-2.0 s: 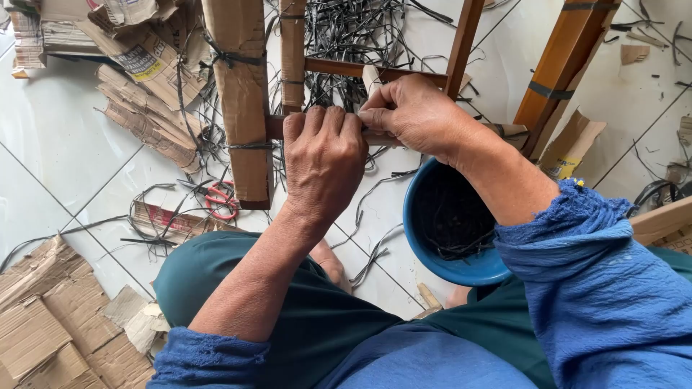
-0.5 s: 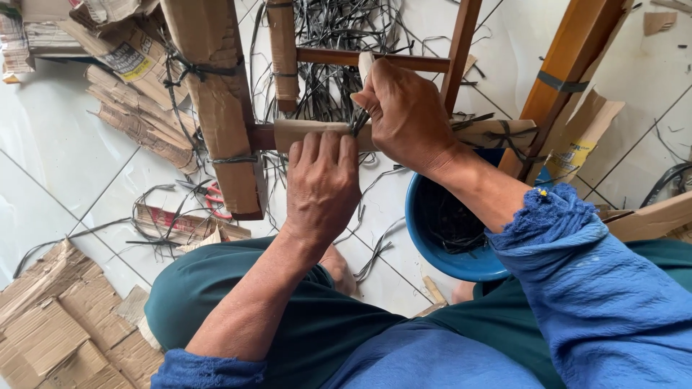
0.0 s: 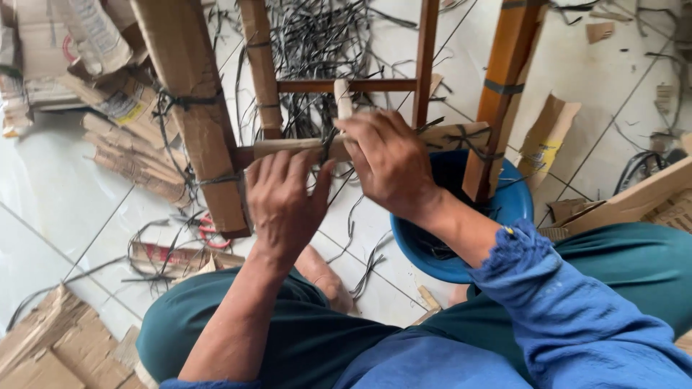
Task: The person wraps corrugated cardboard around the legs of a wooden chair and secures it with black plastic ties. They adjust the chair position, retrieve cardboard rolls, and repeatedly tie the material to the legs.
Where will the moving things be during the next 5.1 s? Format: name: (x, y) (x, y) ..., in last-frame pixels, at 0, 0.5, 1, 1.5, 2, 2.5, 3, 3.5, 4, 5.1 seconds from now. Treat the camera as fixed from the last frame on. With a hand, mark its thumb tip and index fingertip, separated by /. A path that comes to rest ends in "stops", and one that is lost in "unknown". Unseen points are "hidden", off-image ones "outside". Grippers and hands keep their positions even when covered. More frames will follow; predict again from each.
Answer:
wooden chair: (346, 86) (351, 84) (354, 84) (350, 83) (343, 84) (344, 86) (347, 87) (355, 91) (365, 95) (366, 68)
blue plastic basin of ties: (460, 221) (460, 221) (463, 214) (495, 187) (549, 134) (560, 141) stops
black plastic tie: (328, 146) (332, 144) (321, 146) (323, 146) (325, 147) (329, 147) (332, 147) (327, 143) (341, 139) (348, 151)
left hand: (334, 160)/(315, 157) (220, 98)/(164, 92) (226, 94)/(209, 117) (229, 93)/(207, 109) (231, 97)/(207, 112) (239, 110)/(197, 118) (236, 116)/(213, 123) (216, 105)/(194, 111) (209, 97)/(189, 97) (247, 133)/(247, 152)
right hand: (345, 138)/(336, 125) (565, 117)/(563, 109) (511, 177)/(525, 157) (549, 150)/(559, 154) (610, 134)/(639, 127) (556, 15)/(512, 37) (552, 15)/(487, 50) outside/(509, 37) outside/(551, 4) unknown

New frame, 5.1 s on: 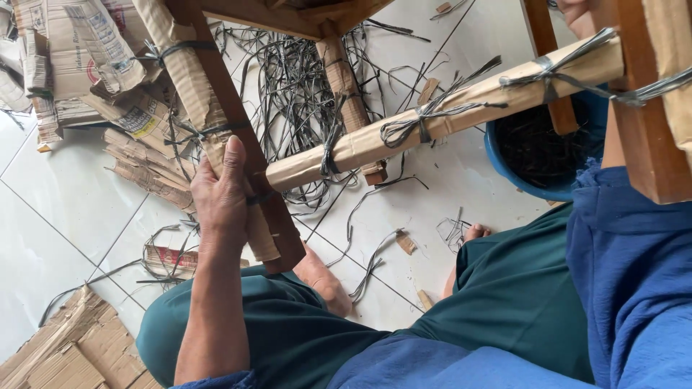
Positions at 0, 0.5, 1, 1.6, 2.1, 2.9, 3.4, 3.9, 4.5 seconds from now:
wooden chair: (351, 76) (349, 70) (348, 59) (347, 93) (344, 76) (340, 82) (356, 67) (352, 79) (384, 69)
black plastic tie: (329, 157) (312, 155) (328, 168) (339, 173) (343, 166) (355, 176) (347, 190) (323, 251) (333, 213)
left hand: (230, 143)/(233, 160) (247, 145)/(226, 148) (254, 162)/(234, 155) (259, 173)/(238, 164) (268, 172)/(264, 177) (269, 181)/(266, 176) (259, 188)/(254, 189) (244, 221)/(236, 221) (249, 180)/(245, 183)

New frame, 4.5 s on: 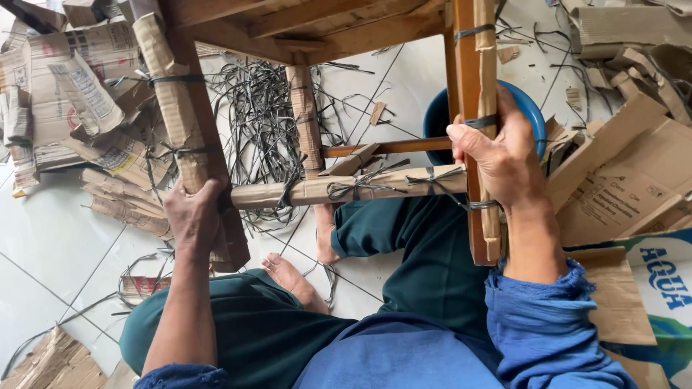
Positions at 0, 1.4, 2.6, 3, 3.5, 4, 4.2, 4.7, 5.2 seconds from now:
wooden chair: (314, 76) (286, 66) (331, 68) (329, 66) (330, 70) (330, 73) (334, 74) (336, 74) (338, 70)
black plastic tie: (287, 192) (190, 129) hidden hidden hidden hidden hidden hidden hidden
left hand: (218, 180)/(215, 185) (156, 127)/(152, 152) (210, 151)/(210, 187) (226, 157)/(224, 185) (239, 163)/(234, 184) (249, 166)/(249, 183) (259, 163)/(263, 181) (271, 164)/(275, 183) (273, 178)/(267, 195)
right hand: (453, 125)/(463, 82) (304, 48)/(329, 9) (441, 69)/(461, 77) (438, 60)/(455, 67) (429, 59)/(453, 66) (424, 62)/(451, 65) stops

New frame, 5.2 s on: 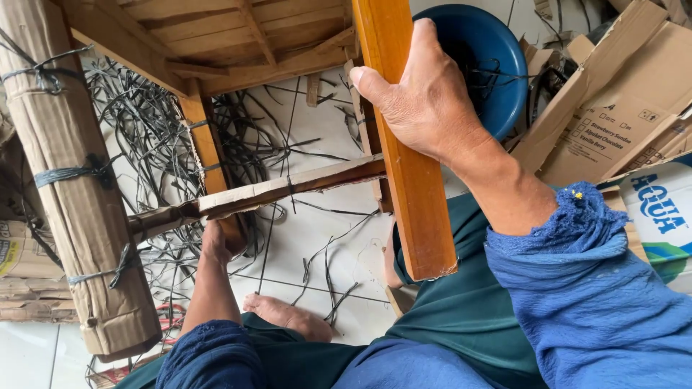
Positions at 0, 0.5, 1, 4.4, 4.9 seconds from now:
wooden chair: (238, 76) (252, 64) (245, 64) (221, 12) (221, 12)
curled corrugated cardboard sheet with yellow printed inside: hidden hidden hidden outside (381, 86)
left hand: (213, 220)/(214, 235) (221, 217)/(218, 230) (208, 217)/(209, 225) (359, 51)/(357, 39) (365, 78)/(341, 55)
right hand: (356, 74)/(408, 61) (356, 74)/(405, 63) (348, 80)/(385, 64) outside (398, 312)/(394, 282)

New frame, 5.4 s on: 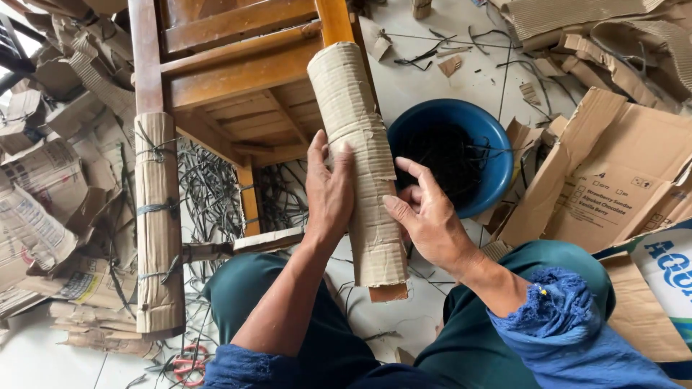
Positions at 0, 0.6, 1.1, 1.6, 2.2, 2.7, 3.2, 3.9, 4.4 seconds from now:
curled corrugated cardboard sheet with yellow printed inside: (359, 164) (364, 170) (365, 166) (356, 166) (354, 166) (361, 178) stops
black plastic tie: hidden hidden hidden hidden (429, 172) (462, 80) (402, 153) (372, 200) (455, 261)
left hand: (346, 143)/(319, 131) (387, 172)/(332, 135) (400, 191)/(394, 136) (426, 200)/(401, 199) (416, 197)/(401, 194) (324, 148)/(331, 152) (337, 192)/(350, 169) (340, 206)/(356, 203) (337, 187)/(355, 195)
right hand: (389, 198)/(398, 161) (386, 204)/(380, 175) (399, 208)/(388, 210) (460, 158)/(465, 170) (458, 169)/(453, 177) (467, 103)/(457, 109) (431, 180)/(419, 181) (470, 168)/(466, 182) (547, 123)/(540, 138)

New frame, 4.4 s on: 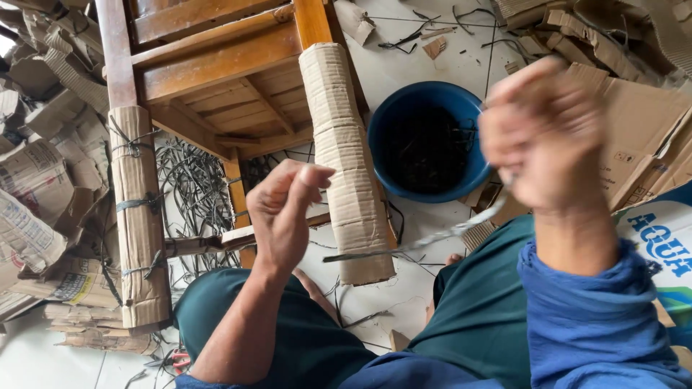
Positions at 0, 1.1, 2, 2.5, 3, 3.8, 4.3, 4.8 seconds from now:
black plastic tie: (432, 238) (355, 201) (355, 194) (356, 191) (369, 235) (368, 242) (341, 257) (348, 230)
left hand: (313, 170)/(333, 178) (323, 193)/(349, 205) (321, 185)/(344, 185) (328, 183)/(352, 190) (294, 224)/(320, 252) (338, 232)/(349, 252) (324, 250)/(317, 268) (350, 239)/(331, 225)
right hand: (516, 96)/(507, 110) (352, 176)/(361, 192) (356, 190)/(357, 191) (359, 190)/(365, 180) (432, 164)/(450, 210) (379, 238)/(390, 236) (341, 263)/(340, 244) (344, 242)/(362, 262)

